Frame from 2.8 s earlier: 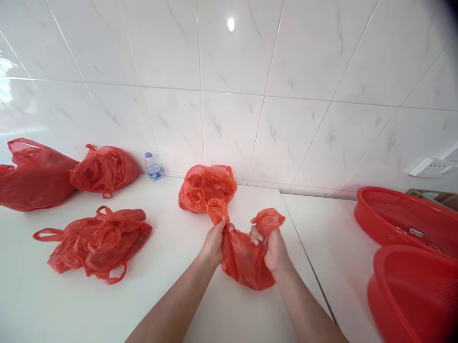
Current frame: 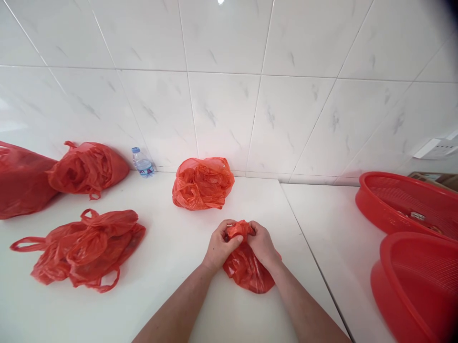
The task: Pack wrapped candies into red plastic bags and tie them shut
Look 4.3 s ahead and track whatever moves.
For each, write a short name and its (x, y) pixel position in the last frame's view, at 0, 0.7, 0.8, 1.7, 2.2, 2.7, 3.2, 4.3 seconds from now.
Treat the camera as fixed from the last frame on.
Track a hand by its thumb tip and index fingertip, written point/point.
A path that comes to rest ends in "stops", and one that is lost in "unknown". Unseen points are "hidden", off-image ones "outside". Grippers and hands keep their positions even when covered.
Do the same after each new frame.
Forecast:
small filled red plastic bag: (247, 261) (247, 263) (248, 263) (251, 263) (257, 243) (255, 239) (217, 257) (136, 283)
left hand: (242, 236)/(240, 227) (239, 239)/(241, 228) (240, 240)/(241, 229) (238, 234)/(237, 226) (224, 224)/(223, 229) (225, 225)/(218, 213) (208, 264)/(219, 255) (116, 274)/(123, 250)
right hand: (244, 235)/(247, 236) (245, 235)/(246, 230) (248, 232)/(248, 229) (252, 237)/(252, 222) (282, 223)/(281, 217) (275, 227)/(272, 224) (247, 238)/(248, 246) (246, 241)/(246, 245)

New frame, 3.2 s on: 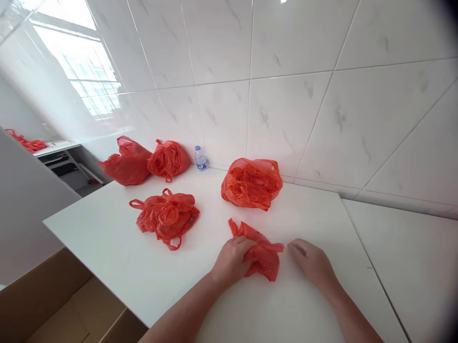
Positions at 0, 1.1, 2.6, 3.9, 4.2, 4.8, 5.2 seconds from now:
small filled red plastic bag: (259, 253) (192, 250) hidden hidden hidden hidden hidden
bunch of tied red plastic bags: (168, 215) (168, 215) (138, 233) hidden hidden hidden hidden
left hand: (250, 257)/(261, 252) (180, 238)/(185, 222) (123, 241)/(124, 236) (155, 214)/(143, 205) (242, 209)/(230, 187) (246, 203)/(237, 196) (244, 204)/(239, 193)
right hand: (292, 247)/(292, 255) (290, 249)/(288, 253) (290, 249)/(290, 251) (291, 246)/(290, 253) (292, 246)/(290, 252) (255, 188)/(253, 188) (249, 188)/(250, 192)

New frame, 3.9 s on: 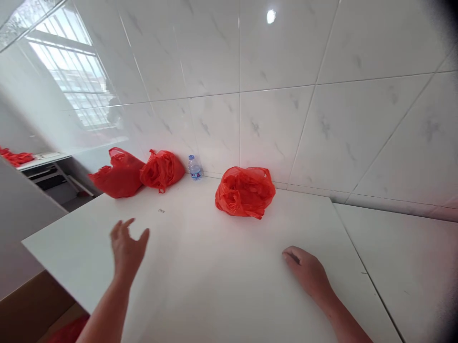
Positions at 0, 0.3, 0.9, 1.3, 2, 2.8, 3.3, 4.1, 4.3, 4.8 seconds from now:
thin red plastic bag with handles: hidden hidden hidden hidden (281, 222) (299, 252) (301, 276) (282, 287) (284, 276) (273, 269)
left hand: (148, 227)/(135, 218) (237, 219)/(224, 196) (241, 212)/(232, 204) (239, 212)/(234, 202) (236, 210)/(230, 196) (254, 247)/(256, 234) (276, 277)/(271, 277) (269, 274)/(282, 272) (256, 262)/(268, 243) (249, 276)/(264, 254)
right hand: (288, 255)/(287, 262) (288, 255)/(287, 261) (249, 196)/(247, 196) (244, 197)/(245, 200) (289, 223)/(290, 225) (361, 262)/(348, 259) (311, 258)/(302, 262) (312, 297)/(292, 271) (334, 306)/(307, 294) (311, 295)/(294, 264)

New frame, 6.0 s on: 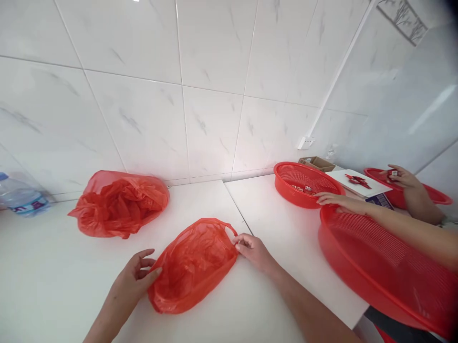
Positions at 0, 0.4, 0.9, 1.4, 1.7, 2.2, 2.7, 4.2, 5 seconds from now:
thin red plastic bag with handles: (193, 265) (179, 255) (180, 257) (180, 257) (179, 258) (179, 258) (180, 258) (182, 256) (179, 266)
red plastic mesh basket: (306, 185) (306, 185) (306, 185) (280, 232) (306, 250) (299, 252) stops
handful of wrapped candies: (303, 190) (303, 190) (303, 190) (303, 190) (303, 190) (303, 190) (284, 253) (280, 252) (176, 247)
left hand: (163, 262)/(155, 252) (150, 260)/(148, 257) (150, 261)/(148, 257) (150, 262)/(149, 259) (152, 262)/(149, 258) (153, 262)/(150, 258) (153, 262)/(150, 257) (151, 265)/(152, 261) (151, 270)/(154, 263)
right hand: (238, 246)/(234, 245) (236, 245)/(235, 249) (265, 234)/(266, 218) (293, 283)/(282, 265) (307, 310)/(297, 291) (315, 258)/(302, 223) (299, 276)/(273, 234) (281, 237)/(288, 244) (173, 252)/(175, 236)

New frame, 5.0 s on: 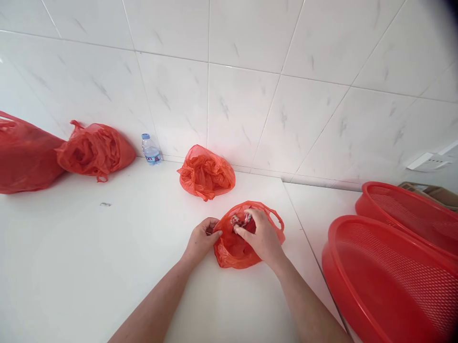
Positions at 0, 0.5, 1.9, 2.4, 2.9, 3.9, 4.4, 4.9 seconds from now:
thin red plastic bag with handles: (242, 238) (245, 234) (249, 232) (251, 234) (249, 231) (274, 227) (267, 227) (256, 229)
handful of wrapped candies: (242, 222) (238, 225) (249, 221) (261, 228) stops
left hand: (222, 230)/(222, 226) (220, 226)/(220, 223) (238, 234)/(231, 220) (229, 227)/(228, 215) (217, 216)/(210, 204) (214, 193)/(205, 181) (214, 175)/(206, 166) (203, 250)/(189, 205)
right hand: (242, 225)/(244, 213) (258, 230)/(266, 212) (257, 235)/(257, 241) (280, 223)/(285, 217) (285, 216)/(285, 223) (357, 218)/(344, 219) (329, 190)/(331, 183) (303, 245)/(324, 217)

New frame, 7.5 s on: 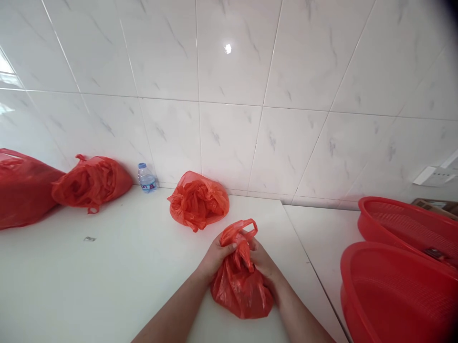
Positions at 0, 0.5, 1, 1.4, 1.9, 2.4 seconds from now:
thin red plastic bag with handles: (241, 281) (246, 285) (242, 284) (245, 276) (251, 268) (251, 255)
left hand: (238, 244)/(241, 235) (246, 253)/(244, 239) (234, 242)/(231, 249) (239, 249)/(234, 253) (224, 237)/(225, 246) (224, 239)/(218, 227)
right hand: (239, 248)/(235, 238) (242, 243)/(243, 246) (248, 249)/(247, 248) (250, 240)/(245, 238) (278, 228)/(279, 222) (273, 226)/(270, 223)

